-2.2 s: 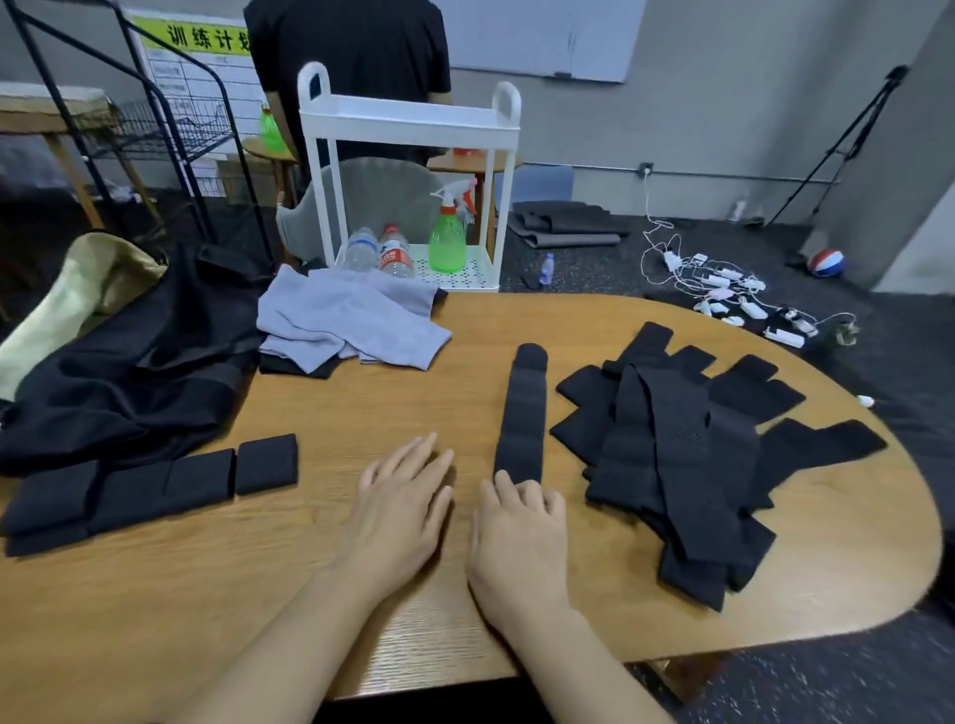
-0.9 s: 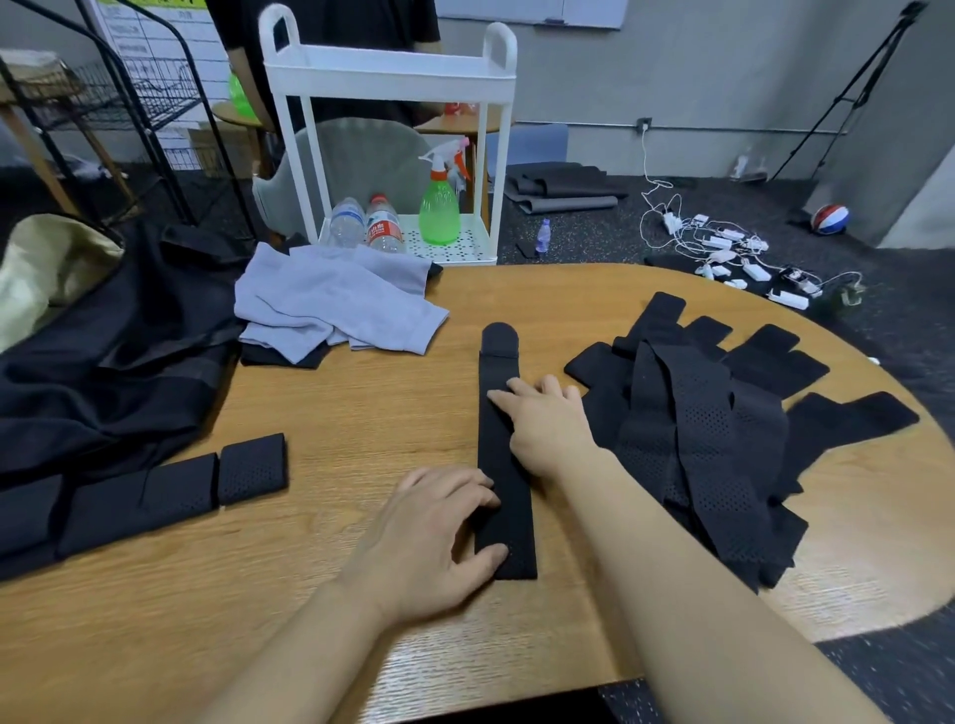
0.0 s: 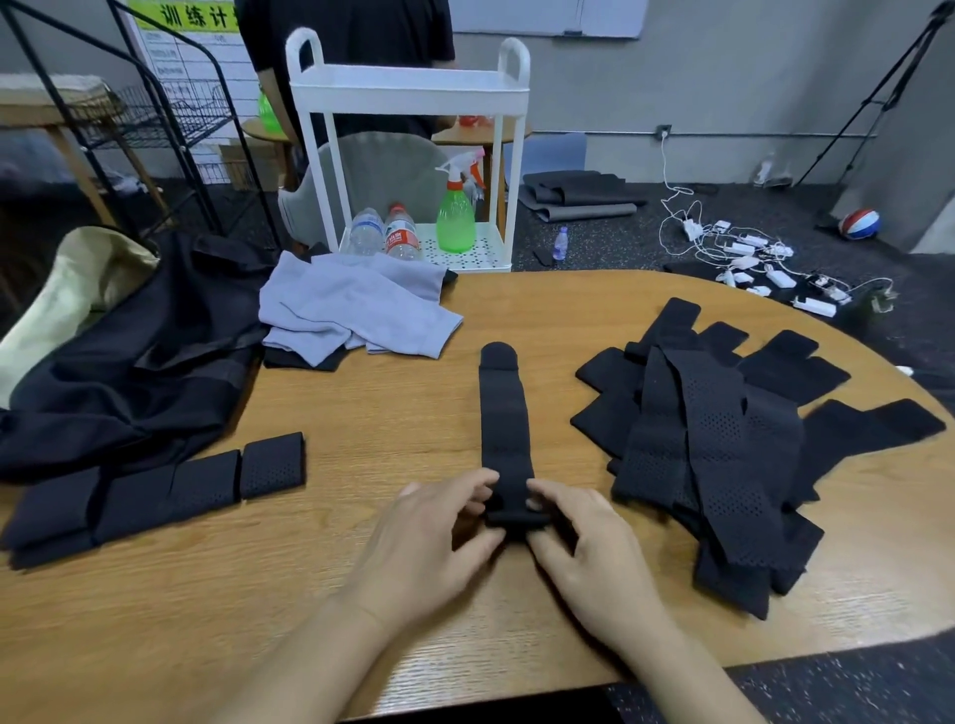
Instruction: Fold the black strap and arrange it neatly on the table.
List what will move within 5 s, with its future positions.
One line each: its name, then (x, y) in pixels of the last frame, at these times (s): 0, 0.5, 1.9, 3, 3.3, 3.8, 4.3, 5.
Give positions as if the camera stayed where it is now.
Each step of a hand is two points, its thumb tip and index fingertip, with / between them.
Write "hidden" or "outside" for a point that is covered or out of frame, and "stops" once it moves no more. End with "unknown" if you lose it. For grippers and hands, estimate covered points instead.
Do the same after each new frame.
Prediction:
black elastic strap: (506, 445) (501, 428) (484, 456) (485, 440) (480, 474) (475, 477) (470, 470) (459, 479)
left hand: (509, 532)/(505, 468) (496, 479)/(500, 471) (471, 524)/(478, 476) (478, 480)/(485, 452) (479, 543)/(482, 478) (462, 527)/(472, 508) (456, 492)/(462, 500) (469, 528)/(466, 462)
right hand: (532, 528)/(520, 472) (517, 468)/(519, 452) (519, 513)/(507, 486) (518, 510)/(505, 482) (501, 542)/(498, 518) (499, 505)/(495, 489) (493, 478)/(499, 470) (481, 511)/(476, 484)

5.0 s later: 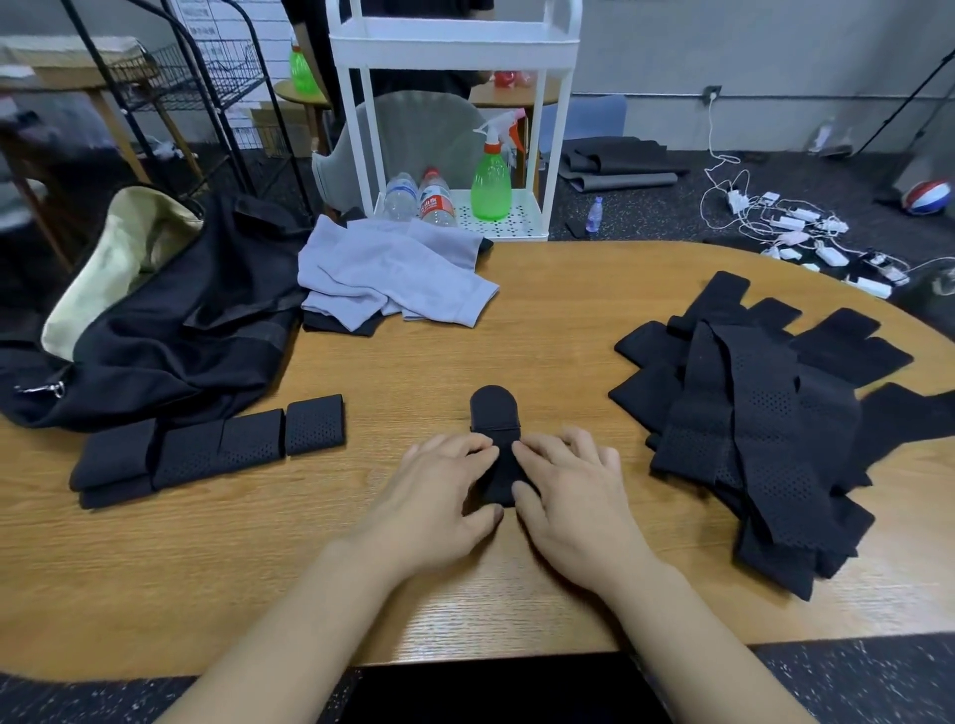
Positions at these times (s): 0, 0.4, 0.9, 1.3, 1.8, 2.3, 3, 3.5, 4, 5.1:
black elastic strap: (497, 446) (502, 483) (495, 453) (492, 457) (487, 455) (340, 473) (174, 437) (188, 438) stops
black elastic strap: (697, 409) (697, 409) (697, 409) (697, 409) (697, 409) (697, 409) (697, 409) (697, 409) (697, 409) (618, 397)
left hand: (506, 495)/(504, 430) (502, 522)/(494, 465) (475, 451)/(481, 449) (465, 446)/(463, 444) (475, 495)/(482, 473) (320, 513)/(334, 467) (151, 476)/(170, 440) (132, 488)/(162, 432) (341, 452)/(361, 419) (525, 450)/(527, 420)
right hand: (519, 478)/(512, 452) (530, 512)/(515, 465) (517, 448)/(525, 429) (523, 449)/(538, 422) (501, 489)/(501, 464) (343, 509)/(340, 468) (175, 469)/(191, 445) (203, 486)/(200, 453) (374, 447)/(382, 419) (585, 471)/(575, 453)

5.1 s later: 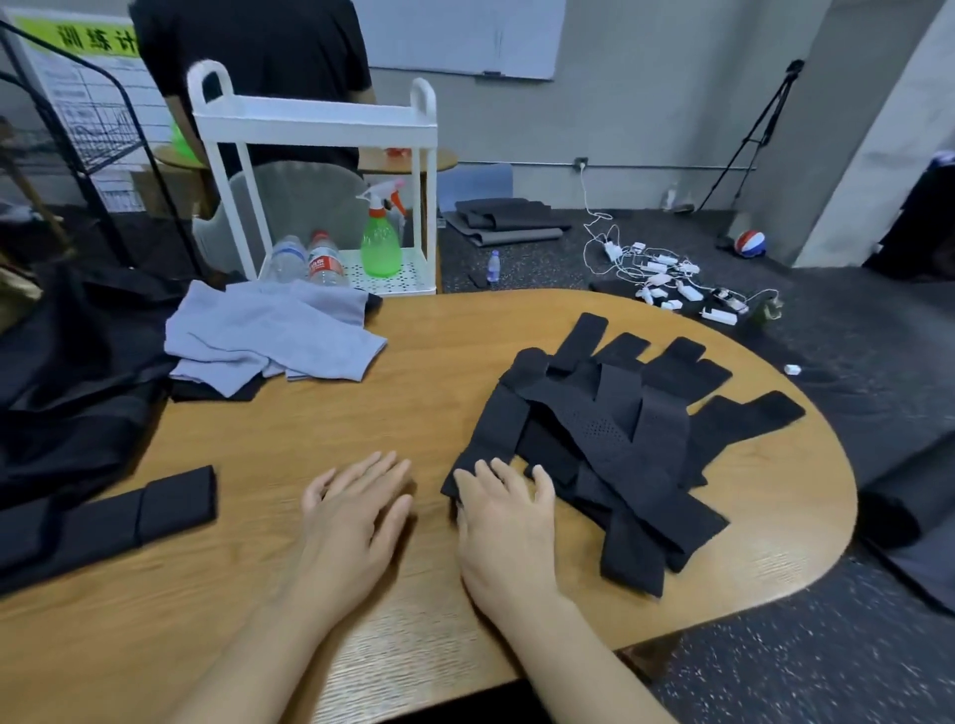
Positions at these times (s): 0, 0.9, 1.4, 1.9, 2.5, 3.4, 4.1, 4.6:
black elastic strap: (494, 433) (413, 485) (416, 472) (407, 483) (406, 454) (406, 466) (409, 479) (406, 464)
left hand: (405, 496)/(411, 466) (397, 559)/(405, 539) (398, 561)/(407, 544) (370, 563)/(397, 513) (395, 500)/(395, 471) (424, 537)/(411, 497) (381, 543)/(409, 507) (389, 502)/(382, 532)
right hand: (467, 509)/(460, 492) (433, 516)/(396, 487) (445, 440)/(414, 407) (487, 536)/(428, 494) (429, 491)/(423, 470) (426, 529)/(424, 506) (424, 551)/(429, 508) (438, 492)/(427, 478)

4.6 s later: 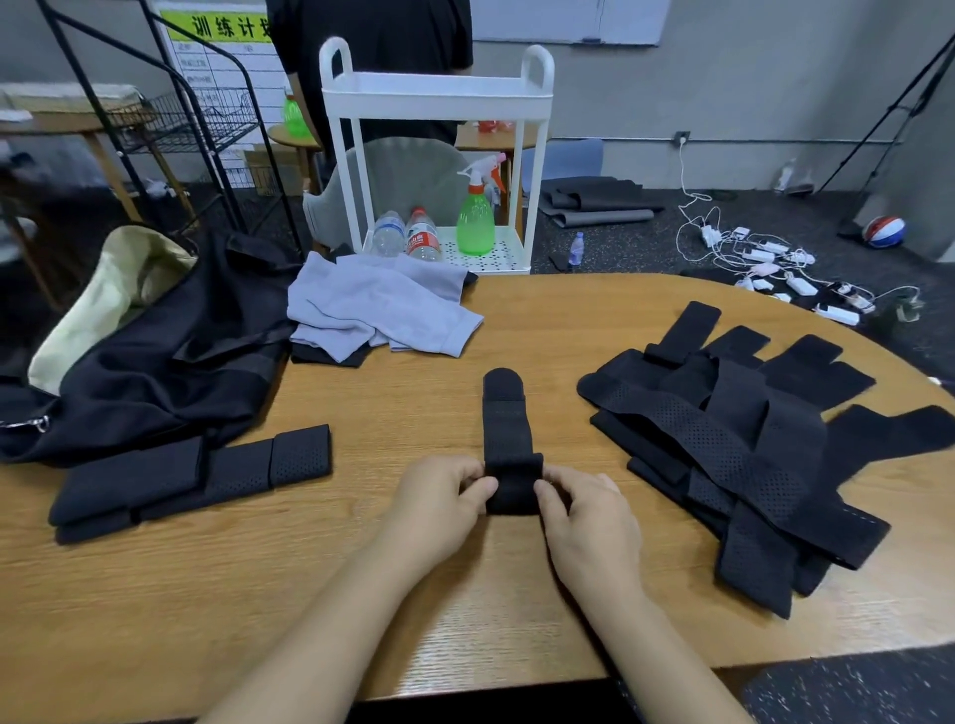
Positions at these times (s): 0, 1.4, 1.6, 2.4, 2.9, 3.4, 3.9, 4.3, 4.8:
black elastic strap: (509, 443) (508, 479) (510, 466) (511, 457) (506, 463) (511, 492) (506, 465) stops
left hand: (491, 479)/(485, 507) (504, 553)/(511, 503) (499, 514)/(508, 474) (499, 477)/(501, 469) (518, 507)/(509, 449) (511, 530)/(506, 473) (485, 455)/(489, 474) (487, 441)/(482, 460) (487, 449)/(486, 433)
right hand: (541, 475)/(529, 459) (535, 572)/(522, 518) (538, 523)/(525, 494) (537, 479)/(532, 467) (537, 501)/(525, 472) (541, 509)/(523, 471) (532, 453)/(527, 449) (537, 439)/(543, 428) (528, 447)/(526, 419)

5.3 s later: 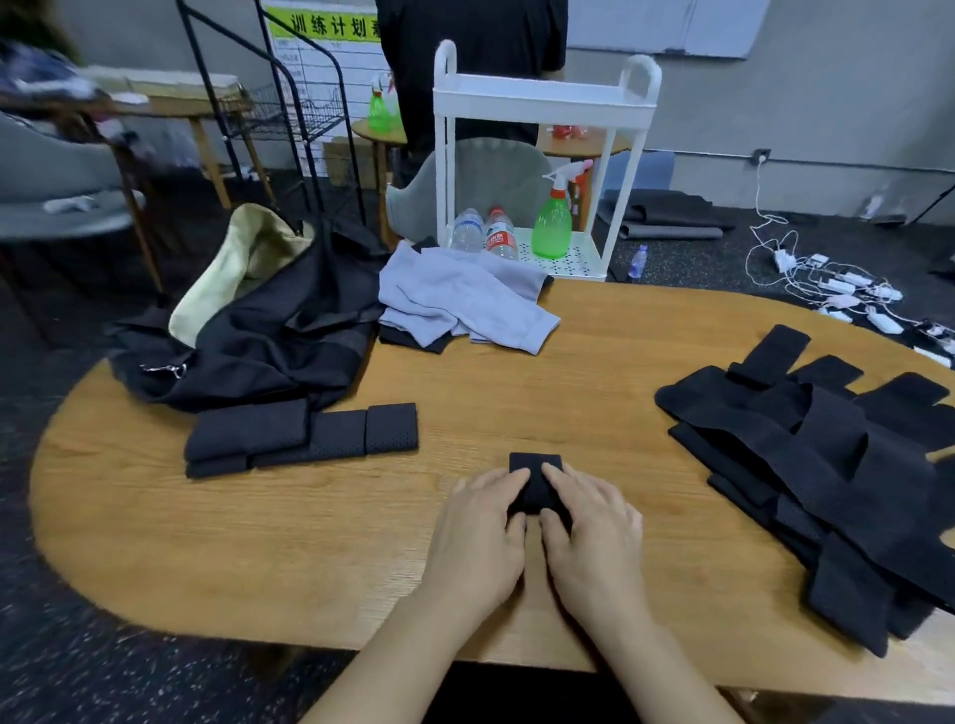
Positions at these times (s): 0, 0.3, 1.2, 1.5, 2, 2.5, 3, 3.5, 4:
black elastic strap: (536, 481) (434, 468) (333, 417) stops
black elastic strap: (824, 487) (824, 487) (824, 487) (824, 487) (824, 487) (772, 468) (630, 483) (624, 483) (618, 473)
left hand: (518, 502)/(528, 452) (412, 500)/(427, 462) (300, 447)/(321, 428) (341, 441)/(353, 420) (568, 466)/(570, 449) (613, 485)/(607, 467) (563, 485)/(563, 465) (606, 537)/(609, 519) (607, 539)/(607, 520)
right hand: (547, 505)/(540, 451) (440, 503)/(435, 459) (344, 462)/(342, 428) (372, 444)/(375, 411) (674, 476)/(673, 437) (784, 494)/(810, 482) (643, 460)/(654, 464) (658, 527)/(608, 489) (640, 435)/(606, 398)

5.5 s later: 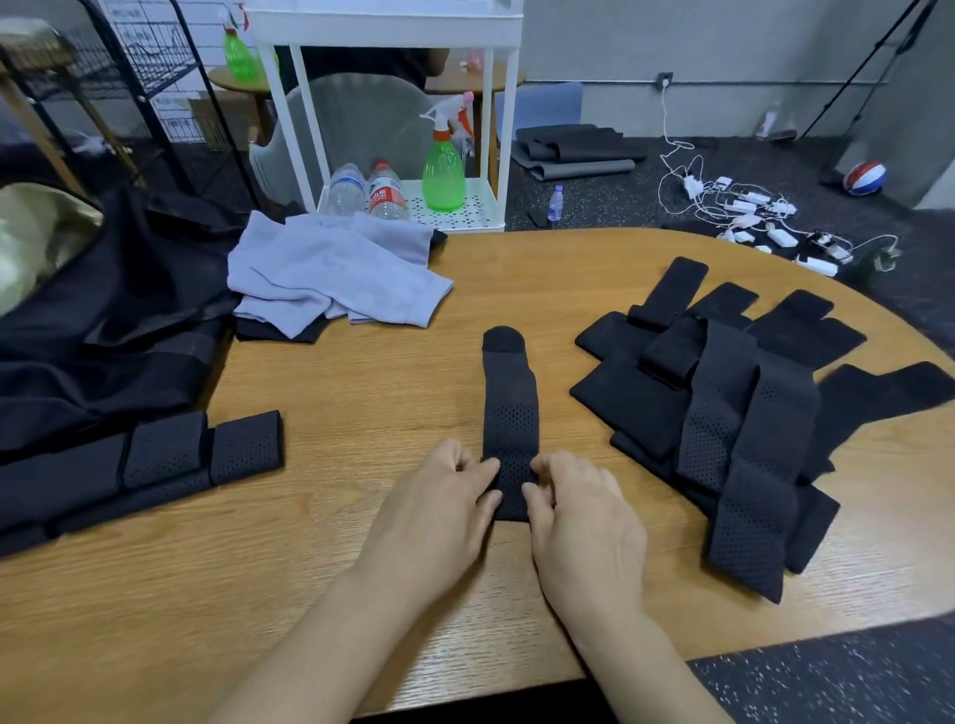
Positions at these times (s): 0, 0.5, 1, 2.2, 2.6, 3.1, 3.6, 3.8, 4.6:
black elastic strap: (510, 427) (499, 445) (501, 440) (496, 440) (498, 466) (490, 453) (485, 444) (485, 445) (473, 480)
left hand: (499, 487)/(499, 469) (509, 526)/(499, 491) (487, 481)/(498, 453) (496, 507)/(495, 448) (481, 509)/(490, 468) (476, 461)/(473, 490) (477, 461)/(477, 428) (483, 468)/(484, 439) (454, 495)/(473, 462)
right hand: (520, 489)/(529, 470) (532, 551)/(513, 496) (532, 469)/(526, 461) (526, 498)/(513, 478) (533, 500)/(518, 468) (531, 448)/(524, 440) (527, 493)/(507, 449) (525, 495)/(504, 456) (500, 487)/(490, 456)

